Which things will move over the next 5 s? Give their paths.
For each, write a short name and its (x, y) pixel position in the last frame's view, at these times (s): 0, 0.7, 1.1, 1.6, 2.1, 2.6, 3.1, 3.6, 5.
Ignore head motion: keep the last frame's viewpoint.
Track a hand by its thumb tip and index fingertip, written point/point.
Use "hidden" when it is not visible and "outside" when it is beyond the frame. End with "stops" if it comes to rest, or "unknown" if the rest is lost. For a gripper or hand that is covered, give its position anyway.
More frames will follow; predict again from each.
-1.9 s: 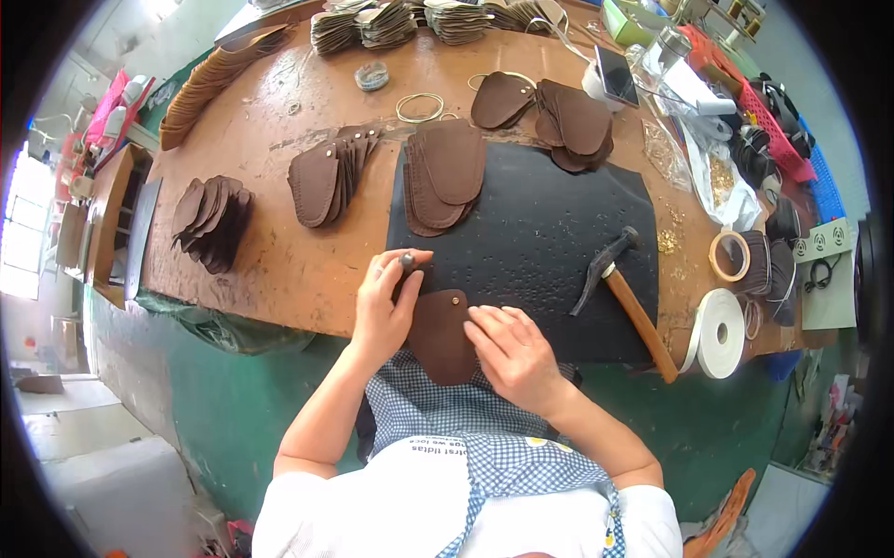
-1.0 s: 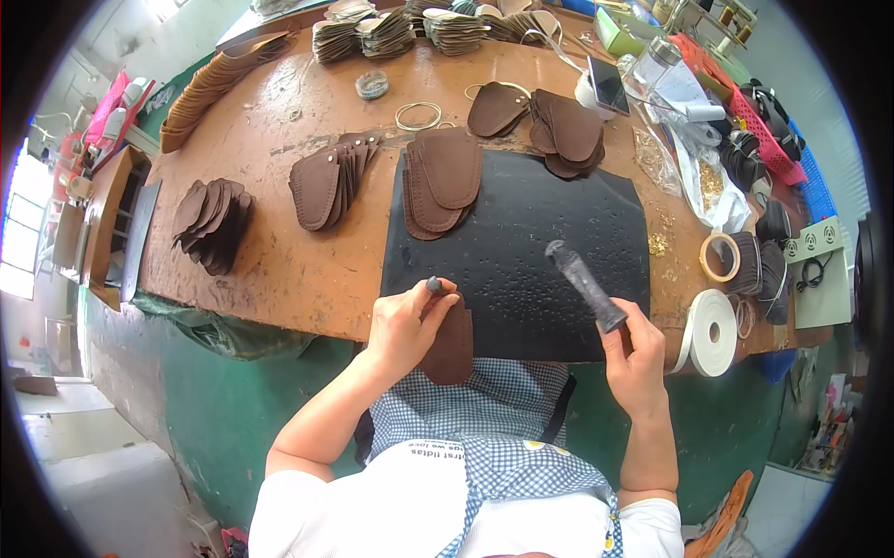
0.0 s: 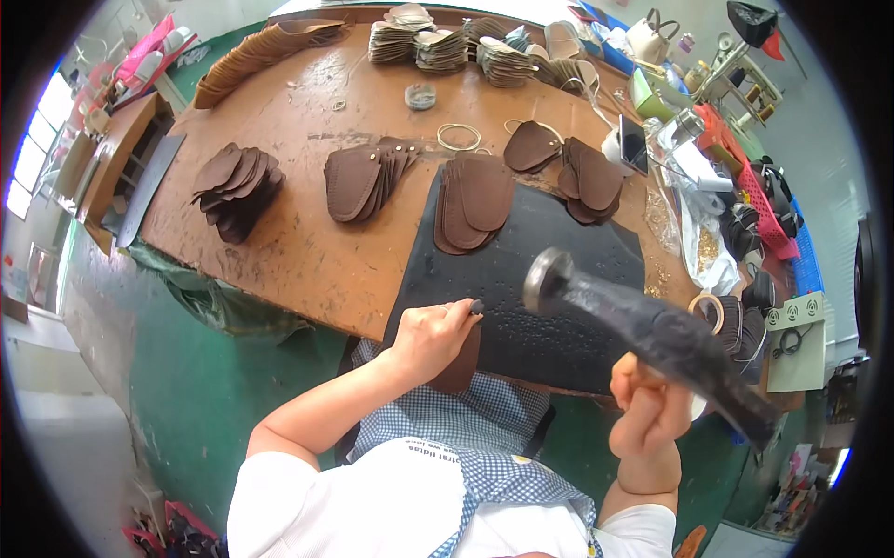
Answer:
wooden-handled hammer: (645, 357) (588, 311) (600, 325) stops
small metal punch: (476, 308) (430, 294) (418, 303) (363, 142) (391, 151) (433, 165) (434, 295) (457, 293) (481, 336)
brown leather piece: (460, 356) (449, 345) (442, 334) (371, 184) (362, 183) stops
brown leather piece: (485, 193) (485, 193) (485, 193) (485, 193) (481, 193) (505, 210) (451, 334) (477, 332) (492, 352)
left hand: (475, 317)/(465, 311) (436, 303)/(433, 293) (438, 316)/(432, 303) (378, 149)/(364, 140) (466, 177)/(452, 153) (460, 196)/(453, 181) (457, 306)/(453, 304) (476, 306)/(478, 302) (496, 346)/(496, 331)
right hand: (609, 372)/(605, 328) (596, 330)/(607, 311) (546, 342)/(545, 330) (542, 346)/(541, 334) (634, 328)/(633, 321) (650, 294)/(648, 295) (667, 304)/(666, 296) (511, 319)/(507, 311) (513, 343)/(520, 342)

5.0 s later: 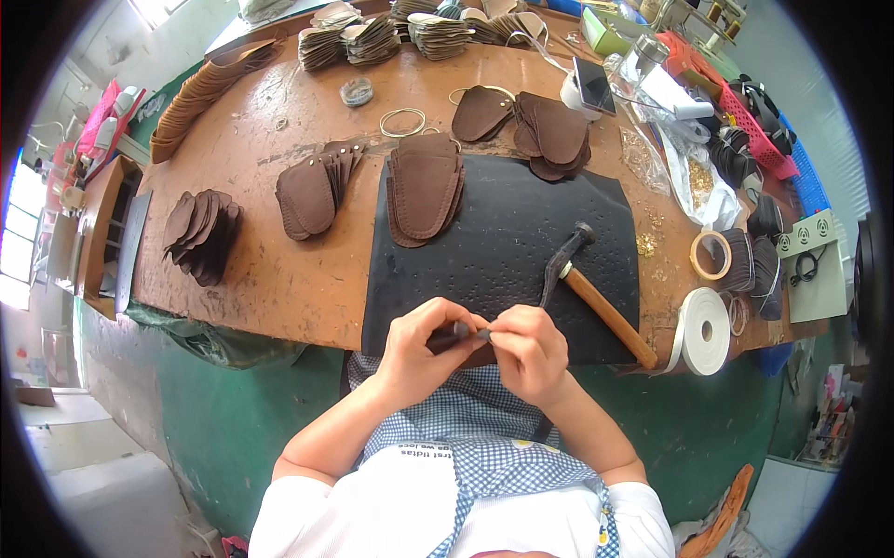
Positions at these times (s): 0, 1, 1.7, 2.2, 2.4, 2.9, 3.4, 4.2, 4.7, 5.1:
small metal punch: (457, 331) (441, 355) (431, 310) (438, 305) (439, 306) (438, 305) (442, 304) (444, 312) (442, 311) (433, 312)
brown leather piece: (467, 349) (474, 352) (462, 358) (457, 355) (459, 356) (460, 355) (459, 351) (462, 359) stops
left hand: (475, 338)/(472, 322) (467, 360)/(469, 344) (459, 322)/(459, 318) (460, 320)/(463, 318) (463, 325)/(467, 320) (465, 323)/(468, 318) (473, 327)/(468, 320) (468, 330)/(461, 323) (462, 330)/(459, 326) (459, 334)/(453, 329)
right hand: (492, 333)/(496, 333) (488, 346)/(495, 342) (479, 328)/(480, 309) (487, 324)/(482, 315) (490, 330)/(481, 323) (487, 330)/(476, 324) (485, 328)/(485, 304) (475, 330)/(480, 310) (475, 329)/(483, 307) (473, 336)/(477, 305)

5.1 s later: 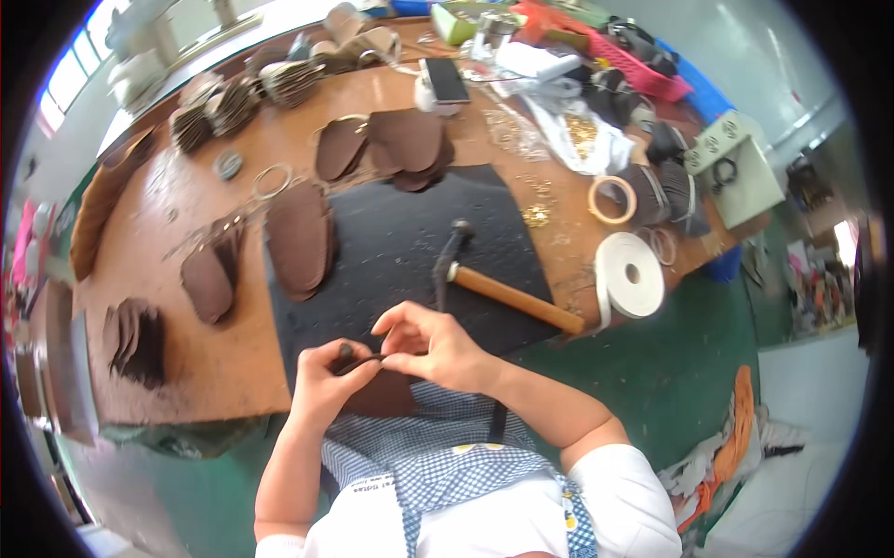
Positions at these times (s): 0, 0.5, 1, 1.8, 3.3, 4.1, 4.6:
brown leather piece: (377, 391) (321, 346) (336, 342) (339, 341) (336, 342) (342, 361) (346, 362)
left hand: (374, 366)/(368, 363) (345, 383)/(354, 366) (363, 390)/(365, 363) (367, 400)/(365, 371) (380, 403)/(365, 400) (333, 408)/(341, 393) (342, 422)/(351, 394)
right hand: (386, 364)/(380, 334) (556, 200)/(560, 200) (556, 187)/(557, 187) (374, 358)/(375, 355) (374, 356)/(373, 341) (437, 341)/(424, 337) (402, 393)/(380, 378)

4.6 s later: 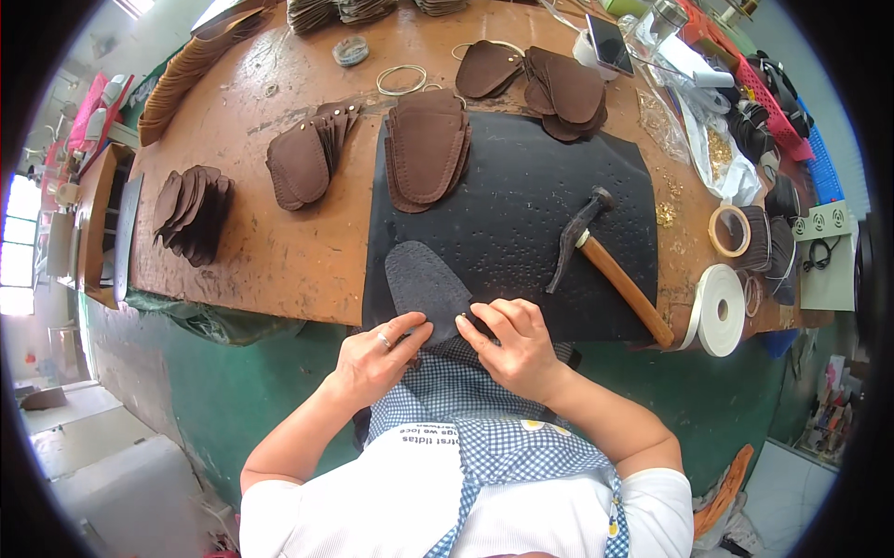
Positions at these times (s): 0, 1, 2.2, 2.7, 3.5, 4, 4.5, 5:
wooden-handled hammer: (606, 265) (606, 265) (604, 264) (538, 292) (521, 303) stops
small metal punch: hidden hidden (358, 261) (424, 265) (421, 269) (400, 241) (377, 246) (417, 245)
brown leather piece: (429, 293) (429, 292) (427, 303) (434, 311) stops
small brass stud: (467, 314) (468, 316) (440, 261) (440, 261) (440, 261) (440, 261) (440, 261) hidden
left hand: (403, 354)/(428, 328) (386, 339)/(416, 317) (372, 261)/(378, 250) (423, 265)/(436, 253) (429, 271)/(437, 256) (421, 246)/(425, 237) (396, 250)/(392, 235) (432, 254)/(434, 244)
right hand: (479, 343)/(464, 321) (528, 318)/(518, 295) (606, 284)/(612, 274) (539, 313)/(547, 300) (524, 320)/(535, 307) stops

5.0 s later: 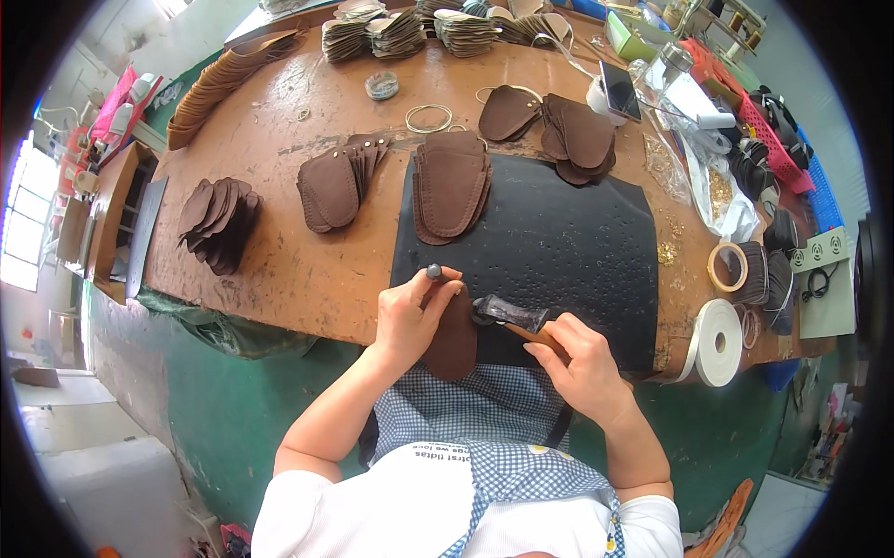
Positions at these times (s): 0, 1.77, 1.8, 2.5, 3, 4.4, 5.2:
wooden-handled hammer: (531, 331) (608, 290) (612, 293) (618, 301) stops
small metal punch: (434, 273) hidden hidden (404, 166) hidden (432, 272) (450, 306)
brown leather piece: (448, 333) (454, 329) (456, 330) (326, 194) stops
brown leather piece: (451, 183) (451, 183) (451, 183) (451, 183) (455, 185) (471, 322) (475, 352)
small brass stud: hidden (459, 291) (460, 290) hidden hidden (335, 162) (335, 162)
small brass stud: hidden hidden hidden hidden hidden (519, 304) (498, 319)
left hand: (448, 283)/(451, 274) (437, 304)/(423, 288) (439, 306)/(425, 290) (427, 176)/(418, 156) (440, 172)/(431, 147) (474, 291)/(475, 278) (484, 318)/(490, 314)
right hand: (531, 347)/(542, 338) (612, 308)/(615, 291) (611, 313)/(612, 296) (591, 328)/(590, 314) (672, 272)/(675, 268) (522, 311)/(525, 300) (500, 321)/(505, 311)

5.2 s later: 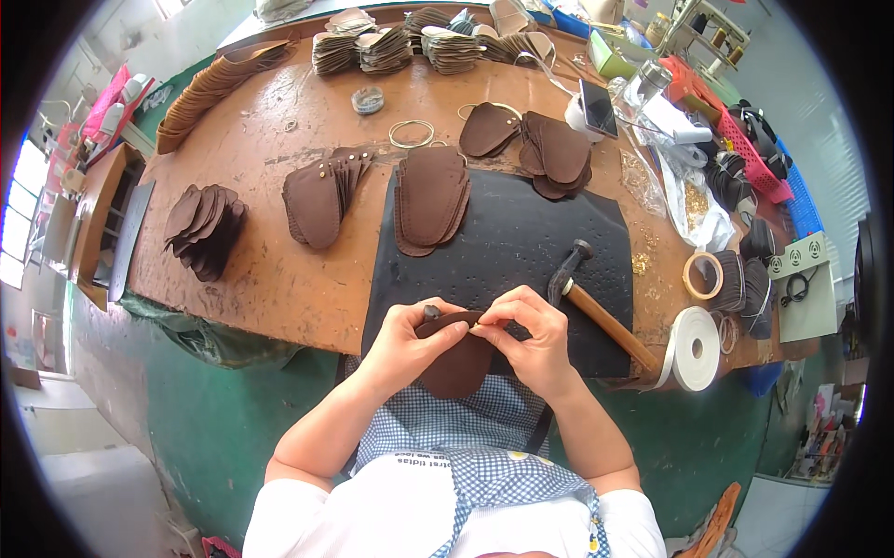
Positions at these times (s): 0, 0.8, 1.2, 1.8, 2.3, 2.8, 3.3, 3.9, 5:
small metal punch: (430, 314) (441, 317) (435, 315) (431, 317) (429, 328) (424, 315) (428, 326) (422, 384) (431, 321)
brown leather piece: (454, 357) (470, 367) (463, 361) (464, 359) (469, 364) (463, 364) (462, 360) (457, 375) (460, 360)
left hand: (463, 326)/(469, 323) (474, 333)/(470, 327) (469, 330)/(467, 325) (465, 324)/(467, 316) (460, 326)/(461, 315) (463, 325)/(462, 318) (466, 333)/(464, 325) (460, 373)/(468, 358) (471, 331)/(465, 332)
right hand: (478, 329)/(483, 319) (487, 335)/(486, 326) (486, 334)/(484, 321) (487, 328)/(488, 319) (480, 319)/(482, 316) (479, 326)/(478, 321) (478, 336)/(485, 325) (489, 367)/(494, 369) (478, 343)/(485, 308)

